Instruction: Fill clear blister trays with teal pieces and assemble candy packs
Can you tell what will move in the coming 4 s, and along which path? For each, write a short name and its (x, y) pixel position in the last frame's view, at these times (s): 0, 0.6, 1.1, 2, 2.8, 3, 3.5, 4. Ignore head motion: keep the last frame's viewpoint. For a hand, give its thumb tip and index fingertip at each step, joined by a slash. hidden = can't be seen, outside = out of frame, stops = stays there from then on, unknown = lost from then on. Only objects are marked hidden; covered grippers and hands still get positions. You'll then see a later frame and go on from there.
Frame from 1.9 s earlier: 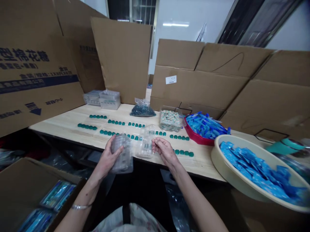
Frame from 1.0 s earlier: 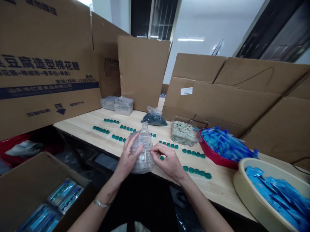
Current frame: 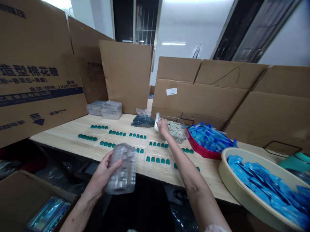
stack of clear blister trays: (122, 169) (125, 167) (125, 168) (114, 164) (116, 165) (117, 166) (107, 168) (110, 165)
left hand: (123, 159)/(119, 151) (134, 166)/(125, 150) (132, 163)/(123, 149) (118, 156)/(111, 146) (124, 162)/(117, 148) (123, 162)/(116, 148) (110, 158)/(103, 150) (118, 160)/(110, 149)
right hand: (157, 121)/(157, 120) (133, 160)/(132, 161) (133, 159)/(133, 163) (129, 113)/(128, 116) (122, 157)/(123, 160) (123, 158)/(124, 160) (134, 119)/(133, 122) (117, 144)/(119, 144)

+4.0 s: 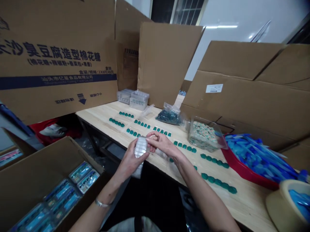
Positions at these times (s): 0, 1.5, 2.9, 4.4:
stack of clear blister trays: (139, 155) (141, 156) (128, 157) (139, 158)
left hand: (147, 152)/(139, 138) (148, 155)/(141, 139) (134, 148)/(127, 139) (143, 151)/(136, 139)
right hand: (149, 136)/(149, 136) (148, 149)/(148, 153) (165, 138)/(165, 140) (152, 151)/(152, 153)

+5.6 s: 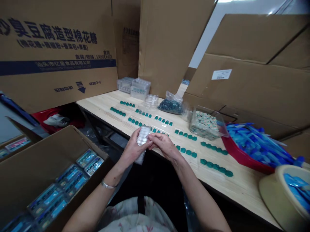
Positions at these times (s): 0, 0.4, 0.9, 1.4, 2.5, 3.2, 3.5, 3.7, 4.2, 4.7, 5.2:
stack of clear blister trays: (142, 143) (143, 144) (137, 143) (124, 125) (140, 136) (145, 143) (136, 139) (124, 135) (135, 136) (145, 141) (142, 139)
clear blister tray: hidden hidden hidden hidden hidden hidden (150, 143) (155, 120) (154, 99) stops
left hand: (150, 142)/(142, 128) (150, 142)/(143, 128) (143, 136)/(136, 125) (130, 123)/(121, 113) (148, 136)/(140, 123) (152, 142)/(146, 127) (139, 132)/(132, 121) (128, 126)/(120, 119) (138, 128)/(133, 120) (153, 141)/(146, 127) (147, 135)/(140, 124)
right hand: (149, 136)/(147, 139) (149, 138)/(149, 140) (151, 136)/(151, 138) (135, 116)/(136, 119) (147, 130)/(147, 134) (152, 138)/(151, 141) (158, 135)/(157, 138) (167, 114)/(165, 116) (159, 94)/(161, 97) (152, 136)/(150, 138) (161, 136)/(159, 137)

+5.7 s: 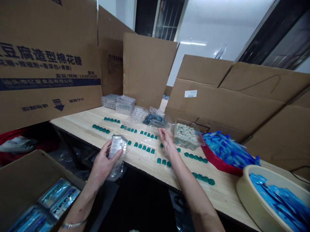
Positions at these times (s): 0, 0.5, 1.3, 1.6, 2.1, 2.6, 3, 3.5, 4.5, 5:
stack of clear blister trays: (117, 155) (131, 160) (119, 155) (118, 158) (118, 159) (130, 156) (136, 156) (132, 156) (103, 103) (109, 97)
clear blister tray: (163, 131) (161, 124) (161, 124) hidden hidden hidden hidden hidden hidden hidden
clear blister tray: hidden hidden (138, 157) (166, 125) (171, 115) (159, 116) stops
left hand: (122, 149)/(115, 140) (136, 159)/(130, 145) (125, 150)/(117, 139) (123, 149)/(116, 140) (126, 151)/(119, 142) (138, 151)/(131, 140) (144, 159)/(136, 142) (137, 155)/(130, 140) (101, 95)/(101, 97) (108, 91)/(108, 93)
right hand: (162, 127)/(164, 130) (136, 153)/(135, 154) (155, 148)/(153, 149) (176, 124)/(175, 125) (179, 107)/(179, 109) (160, 119)/(161, 121) (142, 152)/(140, 152) (143, 153)/(142, 153) (169, 117)/(168, 115) (174, 137)/(170, 132)

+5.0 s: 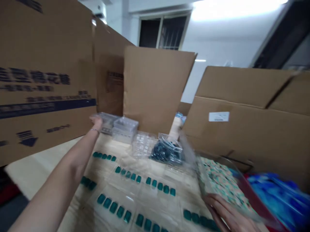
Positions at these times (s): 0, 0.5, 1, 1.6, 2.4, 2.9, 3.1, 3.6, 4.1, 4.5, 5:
clear blister tray: (192, 164) (187, 153) (193, 151) outside hidden outside outside outside outside outside outside
left hand: (101, 114)/(101, 116) (102, 133)/(100, 132) (125, 216)/(125, 197) unknown
right hand: (216, 215)/(205, 199) (192, 154)/(191, 150) (202, 156)/(199, 157) unknown

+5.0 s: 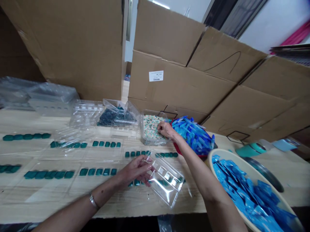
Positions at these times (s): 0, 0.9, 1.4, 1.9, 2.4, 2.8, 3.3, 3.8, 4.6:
clear blister tray: (165, 179) (164, 181) (163, 182) (162, 180) (162, 180) (162, 180) (161, 179) (157, 174) (140, 168)
small white and teal candy pieces: hidden hidden hidden hidden hidden hidden hidden (161, 130) (145, 162)
left hand: (152, 165)/(151, 163) (151, 166)/(152, 164) (150, 166)/(152, 164) (150, 166)/(152, 164) (150, 167)/(152, 164) (150, 167)/(152, 165) (150, 167)/(151, 165) (146, 158)/(150, 159) (142, 154)/(147, 155)
right hand: (160, 131)/(159, 131) (163, 133)/(162, 132) (163, 130)/(162, 130) (160, 134)/(161, 132) (161, 135)/(159, 132) (161, 135)/(157, 134) (159, 135)/(160, 133) (162, 130)/(160, 127) (146, 162)/(143, 161)

